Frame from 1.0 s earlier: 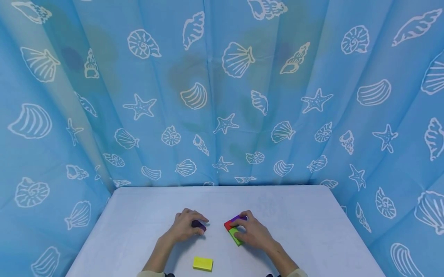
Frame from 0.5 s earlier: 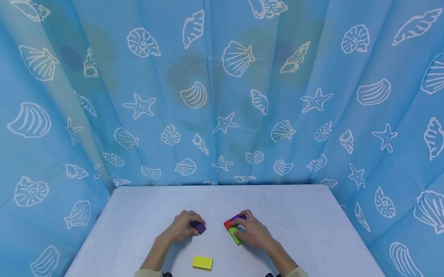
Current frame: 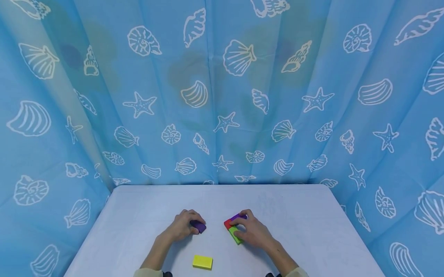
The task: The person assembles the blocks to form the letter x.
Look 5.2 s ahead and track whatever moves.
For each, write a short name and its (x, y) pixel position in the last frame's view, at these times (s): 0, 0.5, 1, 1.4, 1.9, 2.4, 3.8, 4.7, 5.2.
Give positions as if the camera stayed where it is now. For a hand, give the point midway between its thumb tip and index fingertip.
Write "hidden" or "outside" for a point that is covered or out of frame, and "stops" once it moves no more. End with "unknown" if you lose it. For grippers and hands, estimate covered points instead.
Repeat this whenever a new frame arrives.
dark purple block: (198, 226) (199, 226) (199, 226) (199, 225) (202, 225) (205, 224) (214, 220) (219, 217) (221, 218)
left hand: (207, 223) (207, 223) (207, 223) (208, 223) (210, 220) (213, 220) (221, 216) (226, 214) (227, 214)

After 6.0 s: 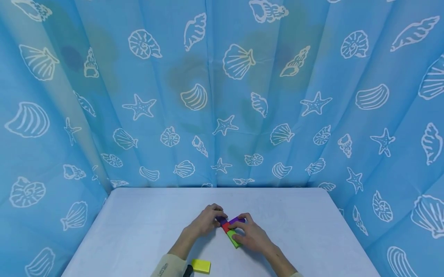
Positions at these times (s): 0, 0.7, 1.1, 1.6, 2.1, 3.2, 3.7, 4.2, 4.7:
left hand: (227, 217) (227, 215) (227, 215) (227, 215) (227, 216) (220, 215) (216, 231) (209, 248) (208, 258)

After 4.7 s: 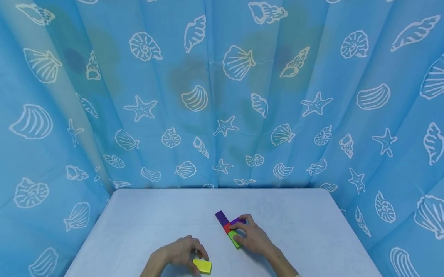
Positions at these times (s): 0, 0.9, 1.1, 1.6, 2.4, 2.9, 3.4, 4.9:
yellow block: (202, 266) (202, 265) (202, 265) (203, 265) (205, 261) (206, 256) (208, 255) (216, 234)
left hand: (209, 258) (208, 259) (208, 259) (208, 259) (211, 255) (212, 251) (214, 249) (220, 232)

